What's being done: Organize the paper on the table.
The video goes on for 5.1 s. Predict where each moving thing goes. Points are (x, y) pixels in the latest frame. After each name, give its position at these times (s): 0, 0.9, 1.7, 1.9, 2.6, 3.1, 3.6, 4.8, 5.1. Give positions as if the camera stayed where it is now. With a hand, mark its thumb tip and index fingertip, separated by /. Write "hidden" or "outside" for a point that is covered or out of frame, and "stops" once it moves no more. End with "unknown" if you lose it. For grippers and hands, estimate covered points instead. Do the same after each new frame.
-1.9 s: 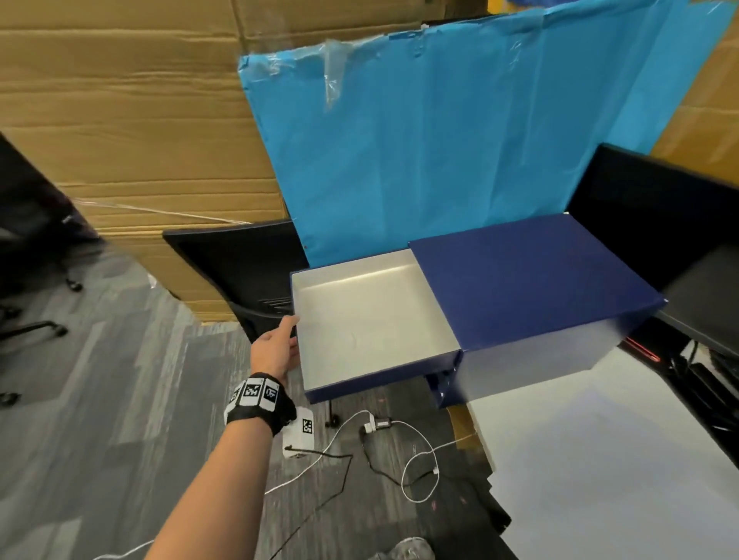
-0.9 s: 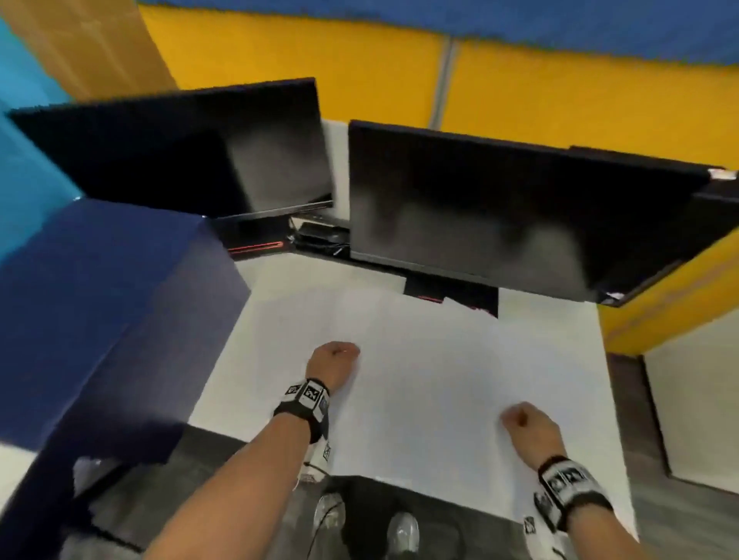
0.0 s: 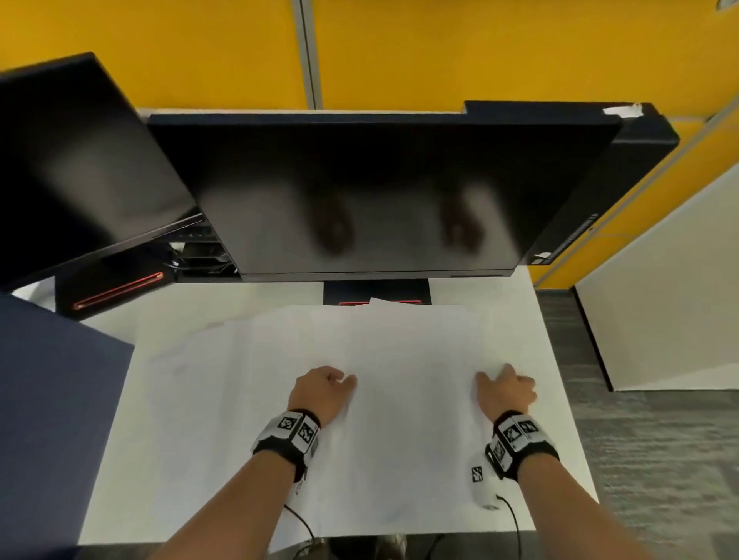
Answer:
stack of white paper sheets: (341, 416) (323, 434) (309, 447) (320, 450) (297, 444) (290, 439) (299, 445) (246, 436) (248, 433)
left hand: (353, 375)/(345, 379) (252, 389)/(199, 404) (261, 399)/(229, 405) (263, 408)/(239, 407) (283, 387)/(263, 379) (304, 428)/(284, 422) (304, 449)/(281, 445) (167, 377)/(156, 369) (259, 380)/(255, 376)
right hand: (482, 374)/(508, 368) (453, 392)/(493, 388) (426, 407)/(470, 393) (421, 424)/(462, 400) (430, 400)/(458, 395) (405, 429)/(425, 424) (397, 451)/(430, 434) (345, 408)/(392, 366) (320, 376)/(336, 357)

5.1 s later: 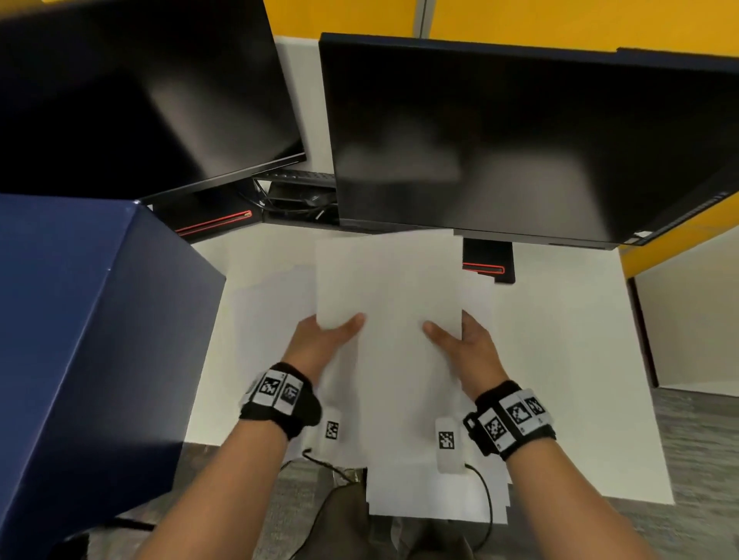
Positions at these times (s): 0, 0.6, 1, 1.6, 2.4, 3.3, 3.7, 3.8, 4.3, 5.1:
stack of white paper sheets: (390, 358) (396, 375) (387, 373) (391, 335) (406, 377) (396, 386) (387, 382) (387, 383) (377, 389) (365, 382)
left hand: (365, 318)/(354, 315) (378, 338)/(359, 324) (279, 330)/(262, 334) (316, 270)/(308, 265) (367, 339)/(335, 329) (328, 323)/(309, 320) (322, 319)/(310, 320) (317, 344)/(310, 345) (295, 319)/(272, 328) (298, 373)/(284, 368)
right hand: (425, 322)/(434, 307) (462, 354)/(504, 348) (447, 370)/(495, 344) (426, 323)/(445, 290) (478, 352)/(515, 348) (465, 336)/(491, 331) (435, 336)/(454, 325) (445, 351)/(466, 347) (431, 326)/(459, 326) (431, 350)/(441, 365)

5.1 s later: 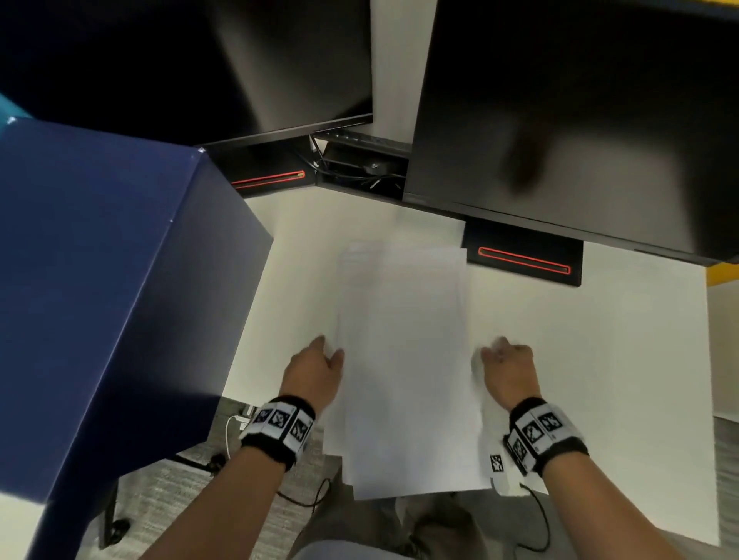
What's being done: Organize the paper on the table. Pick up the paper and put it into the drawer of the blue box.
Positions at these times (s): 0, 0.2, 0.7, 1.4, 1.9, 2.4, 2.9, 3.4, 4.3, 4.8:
stack of white paper sheets: (406, 367) (406, 367) (414, 368) (412, 361) (416, 362) (530, 265) (511, 307) (521, 324) (524, 310) (544, 302)
left hand: (339, 348)/(324, 340) (351, 368)/(341, 353) (349, 407)/(344, 434) (396, 331)/(342, 327) (378, 345)/(368, 335) (443, 286)/(441, 256) (463, 290)/(437, 255) (441, 227)/(448, 225) (469, 281)/(463, 267) (474, 276)/(464, 254)
right hand: (481, 346)/(488, 362) (461, 371)/(472, 367) (496, 412)/(496, 429) (426, 332)/(470, 322) (449, 344)/(455, 323) (569, 305)/(582, 283) (569, 312)/(593, 289) (633, 268)/(632, 268) (578, 320)/(608, 310) (616, 318)/(632, 306)

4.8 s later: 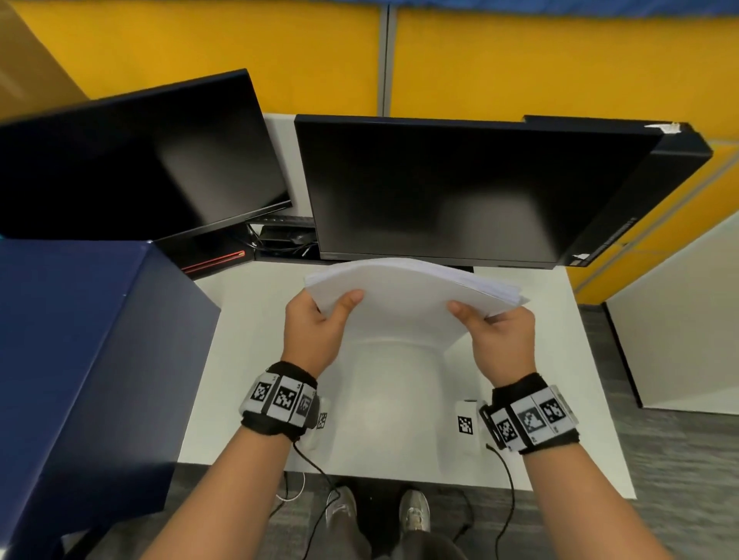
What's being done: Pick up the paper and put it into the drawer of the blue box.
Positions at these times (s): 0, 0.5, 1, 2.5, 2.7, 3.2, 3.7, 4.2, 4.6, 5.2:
stack of white paper sheets: (404, 303) (413, 313) (400, 312) (404, 337) (401, 321) (403, 331) (408, 317) (406, 324) (409, 332) (402, 324)
left hand: (353, 293)/(347, 281) (356, 254)/(352, 249) (358, 244)/(337, 231) (347, 339)/(337, 319) (335, 322)/(329, 321) (321, 297)/(324, 301) (340, 309)/(335, 310) (337, 315)/(330, 311) (327, 297)/(332, 304) (416, 284)/(408, 276)
right hand: (452, 304)/(457, 293) (474, 263)/(472, 272) (444, 306)/(451, 296) (462, 348)/(478, 325) (464, 334)/(473, 329) (483, 313)/(481, 326) (472, 326)/(481, 321) (476, 328)/(480, 320) (494, 320)/(487, 326) (417, 319)/(424, 305)

